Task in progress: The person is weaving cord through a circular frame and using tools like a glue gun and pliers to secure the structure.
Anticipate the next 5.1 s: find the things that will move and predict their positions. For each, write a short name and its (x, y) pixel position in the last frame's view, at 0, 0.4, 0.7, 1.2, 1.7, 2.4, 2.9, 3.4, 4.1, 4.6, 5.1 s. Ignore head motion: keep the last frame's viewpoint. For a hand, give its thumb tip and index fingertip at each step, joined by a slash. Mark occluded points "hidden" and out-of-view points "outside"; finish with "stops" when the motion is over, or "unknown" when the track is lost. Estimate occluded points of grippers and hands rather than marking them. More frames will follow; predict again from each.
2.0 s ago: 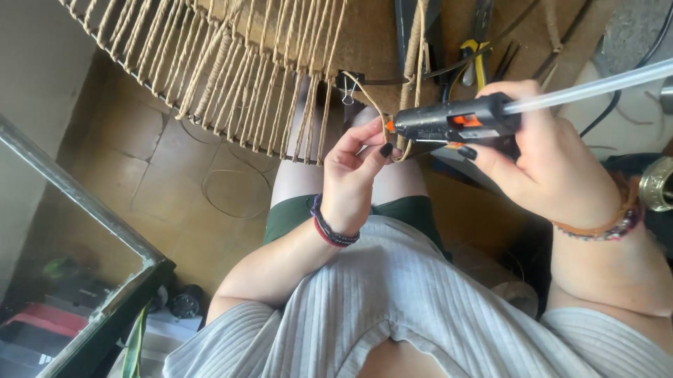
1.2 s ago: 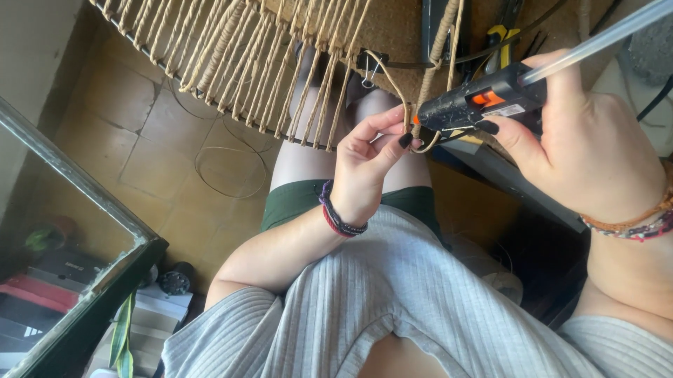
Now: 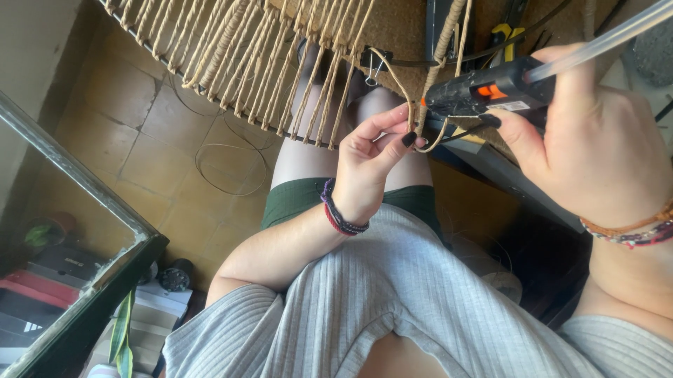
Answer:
black hot glue gun: (492, 92) (489, 96) (482, 104) (479, 106) (488, 90) outside (637, 74) (639, 89) stops
long tan paper cord: (410, 118) (410, 118) (411, 119) (412, 119) (411, 118) (407, 119) (406, 119) (406, 128) (418, 148) (419, 155) (421, 155)
left hand: (409, 145)/(406, 109) (409, 145)/(407, 108) (410, 144)/(408, 108) (410, 143)/(408, 109) (409, 142)/(409, 108) (405, 141)/(405, 113) (402, 144)/(403, 115) (403, 150)/(401, 121) (410, 135)/(422, 127) (415, 139)/(430, 135) (429, 134)/(435, 149)
right hand: (506, 106)/(545, 50) (501, 113)/(540, 54) (496, 116)/(536, 57) (496, 118)/(530, 60) (505, 102)/(546, 43) outside (640, 102)/outside (418, 151)/(422, 147) (419, 158)/(431, 163) (417, 165)/(427, 166) (421, 165)/(430, 168)

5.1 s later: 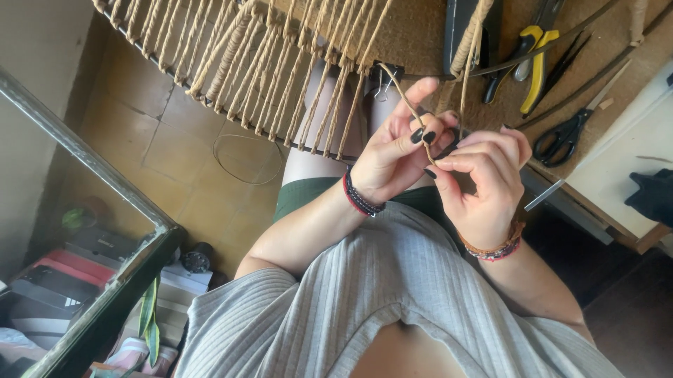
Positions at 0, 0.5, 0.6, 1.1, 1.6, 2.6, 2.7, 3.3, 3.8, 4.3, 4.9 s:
long tan paper cord: (428, 150) (430, 157) (428, 158) (427, 154) (427, 160) (421, 157) (423, 157) (417, 160) (442, 142) (455, 135) (460, 142)
left hand: (436, 127)/(443, 143) (420, 118)/(417, 163) (414, 116)/(409, 167) (421, 129)/(412, 167) (428, 158)/(427, 169) (413, 137)/(407, 169) (412, 142)/(411, 171) (415, 149)/(400, 182) (403, 139)/(376, 141) (430, 132)/(436, 127) (431, 137)/(453, 127)
right hand: (427, 161)/(436, 164) (429, 158)/(435, 163) (427, 158)/(433, 163) (430, 157)/(434, 163) (426, 162)/(434, 165) (422, 161)/(426, 162) (422, 161)/(427, 163) (421, 160)/(425, 163) (451, 141)/(450, 148) (466, 138)/(467, 139) (464, 142)/(471, 140)

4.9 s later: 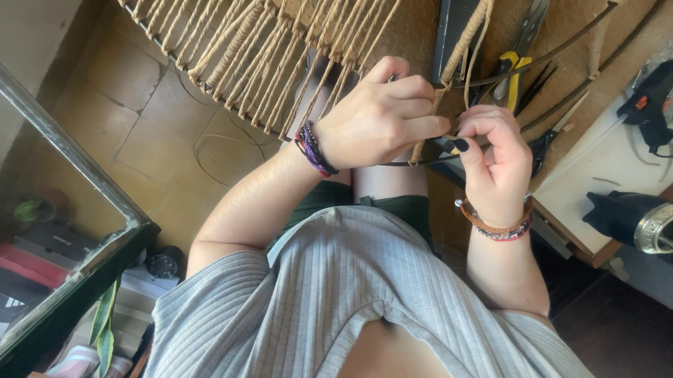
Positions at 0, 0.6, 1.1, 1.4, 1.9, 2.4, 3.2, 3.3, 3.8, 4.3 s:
long tan paper cord: (450, 136) (452, 136) (464, 133) (454, 132) (460, 115) (439, 117) outside outside outside (514, 10)
left hand: (426, 129)/(447, 120) (436, 131)/(440, 126) (441, 135)/(443, 127) (375, 129)/(356, 121) (439, 105)/(438, 94) unknown
right hand: (453, 140)/(459, 137) (450, 138)/(459, 139) (453, 144)/(460, 139) (457, 131)/(465, 136) (469, 115)/(476, 118) (441, 116)/(451, 116) outside outside outside (385, 76)/(368, 78)

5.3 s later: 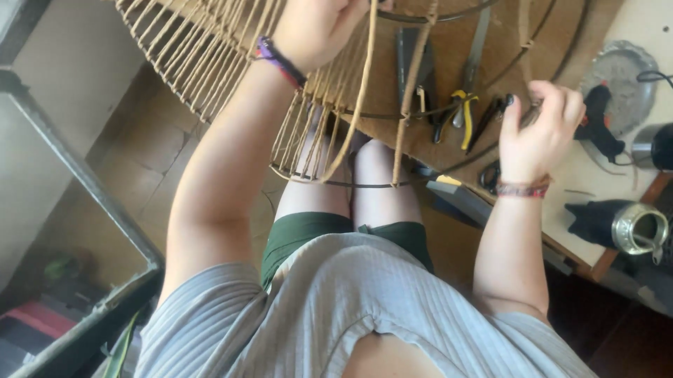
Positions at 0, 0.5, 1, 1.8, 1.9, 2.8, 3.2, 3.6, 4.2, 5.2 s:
long tan paper cord: hidden (369, 72) (401, 48) (346, 209) (356, 203) (350, 213) (350, 215) (351, 220) (360, 114) (430, 86)
black binder clip: (526, 107) (516, 79) stops
right hand: (508, 105)/(521, 91) (350, 106)/(358, 109) (352, 106)/(356, 104) (366, 101)/(365, 93) (377, 99)/(369, 83) (418, 103)/(412, 115) (430, 92)/(408, 107) (394, 103)/(391, 105) (361, 100)/(362, 88) (426, 103)/(441, 93)

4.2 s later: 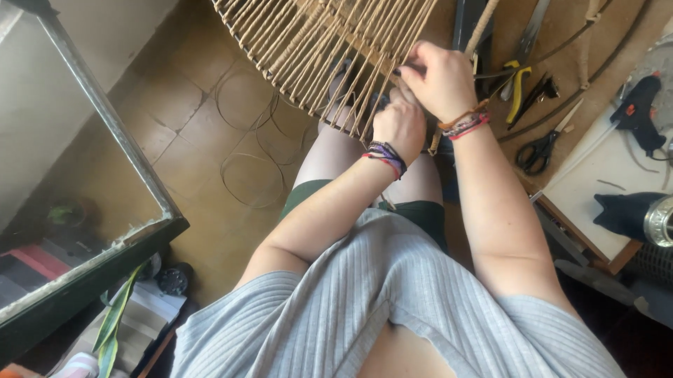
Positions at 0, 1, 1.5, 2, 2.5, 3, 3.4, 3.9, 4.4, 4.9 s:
long tan paper cord: (402, 89) (493, 52) (568, 54) (608, 47) (615, 57) (623, 150) (559, 101) (453, 156) (435, 166) (508, 181)
left hand: (421, 110)/(401, 87) (399, 137)/(417, 97) (424, 25)/(435, 38) (427, 18)/(437, 30) (436, 61)/(453, 55) (479, 88)/(494, 87) (412, 97)/(434, 98) (422, 111)/(424, 150) (417, 132)/(416, 152) (402, 152)/(392, 157)
right hand: (407, 72)/(410, 60) (487, 67)/(502, 61) (581, 134)/(557, 95) (653, 96)/(636, 55) outside outside outside (428, 191)/(419, 191) (480, 187)/(478, 201) (663, 92)/(642, 113)

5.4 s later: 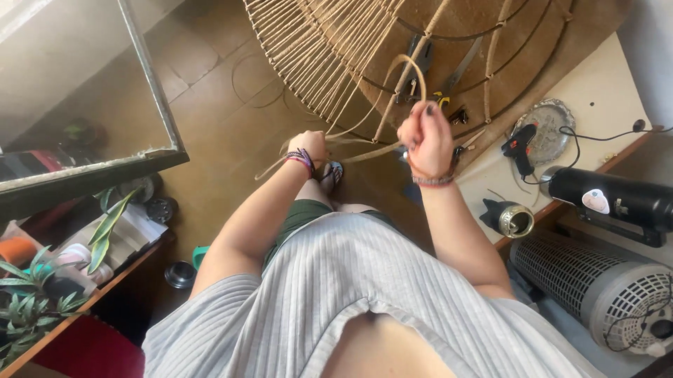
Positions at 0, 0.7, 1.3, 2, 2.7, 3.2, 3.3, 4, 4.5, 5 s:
long tan paper cord: (373, 153) (359, 151) (352, 141) (368, 138) (348, 142) (356, 155) (339, 149) (350, 143) (370, 134) (365, 142)
left hand: (330, 153)/(323, 147) (331, 143)/(333, 148) (332, 145)/(332, 148) (337, 140)/(333, 159) (332, 141)/(329, 157) (333, 141)/(340, 159) (335, 145)/(331, 160) (328, 154)/(316, 158) (320, 141)/(327, 148) (315, 146)/(319, 146)
right hand: (410, 121)/(401, 115) (358, 172)/(352, 178) (365, 171)/(363, 169) (358, 171)/(348, 174) (356, 160)/(341, 156) (353, 181)/(348, 184) (360, 158)/(343, 154) (389, 106)/(376, 89) (346, 191)/(346, 194) (406, 117)/(391, 120)

